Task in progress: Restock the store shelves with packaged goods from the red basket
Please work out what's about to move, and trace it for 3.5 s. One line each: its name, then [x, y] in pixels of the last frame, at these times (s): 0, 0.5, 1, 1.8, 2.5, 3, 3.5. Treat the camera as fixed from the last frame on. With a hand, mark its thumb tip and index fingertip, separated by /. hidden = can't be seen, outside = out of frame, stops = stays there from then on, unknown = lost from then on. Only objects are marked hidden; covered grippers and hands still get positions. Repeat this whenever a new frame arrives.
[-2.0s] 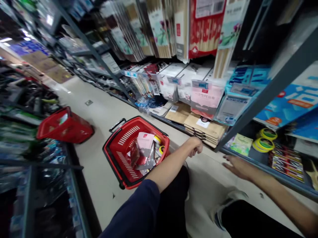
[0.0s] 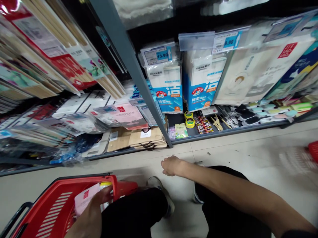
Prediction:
round yellow-lidded tin: hidden hidden hidden [149, 142] [152, 145] [188, 140] [191, 131]
right hand: [164, 173]/[165, 169] [165, 171]/[166, 166] [164, 167]/[164, 161] [152, 155]/[151, 130] [157, 156]/[153, 133] [190, 146]/[189, 134] [193, 135]/[194, 126]

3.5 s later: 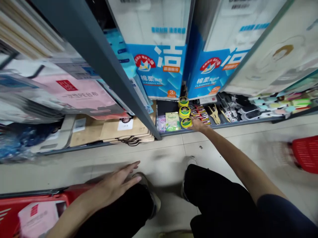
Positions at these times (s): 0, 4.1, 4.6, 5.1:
round yellow-lidded tin: hidden hidden [101, 174] [134, 143]
right hand: [188, 128]/[189, 117] [146, 214]/[142, 205] [119, 173]/[117, 180] [116, 175]/[131, 141]

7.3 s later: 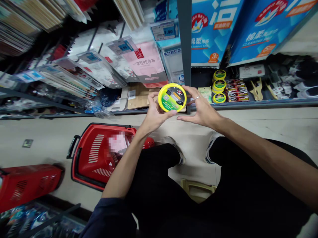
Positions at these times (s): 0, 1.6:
round yellow-lidded tin: [172, 99] [219, 95]
left hand: [176, 114]/[162, 90] [188, 122]/[185, 121]
right hand: [178, 120]/[180, 87] [218, 101]/[226, 90]

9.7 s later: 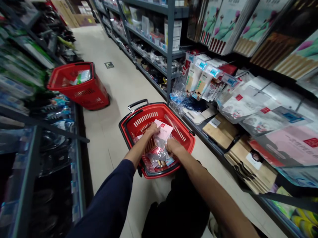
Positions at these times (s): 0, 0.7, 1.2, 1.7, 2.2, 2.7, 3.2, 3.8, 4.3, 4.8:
pink disposable tablecloth pack: [161, 139] [168, 143] [187, 119] [291, 201] [282, 195] [276, 194] [277, 194] [275, 187] [301, 162] [302, 156]

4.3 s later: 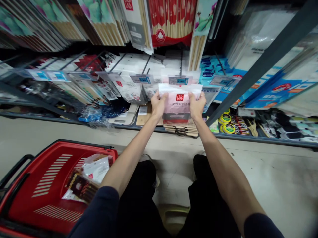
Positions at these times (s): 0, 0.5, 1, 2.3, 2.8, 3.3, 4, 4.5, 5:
pink disposable tablecloth pack: [179, 104] [178, 100] [178, 101] [179, 94] stops
white pack with cartoon print: [97, 169] [97, 169] [97, 169] [97, 169] [89, 180] [88, 177] [152, 131] [179, 127] [175, 126]
left hand: [169, 94]/[167, 93] [168, 84]/[164, 84] [168, 84]/[163, 86] [151, 112]/[153, 112] [91, 185]/[89, 190] [99, 170]/[97, 172] [145, 138]/[147, 136] [166, 119]/[172, 123] [164, 122]/[165, 122]
right hand: [191, 93]/[193, 91] [191, 87]/[194, 86] [190, 86]/[193, 86] [179, 106]/[179, 108] [154, 133]/[155, 132] [160, 139]/[161, 136] [146, 130]/[141, 128] [189, 120]/[188, 116] [183, 120]/[182, 116]

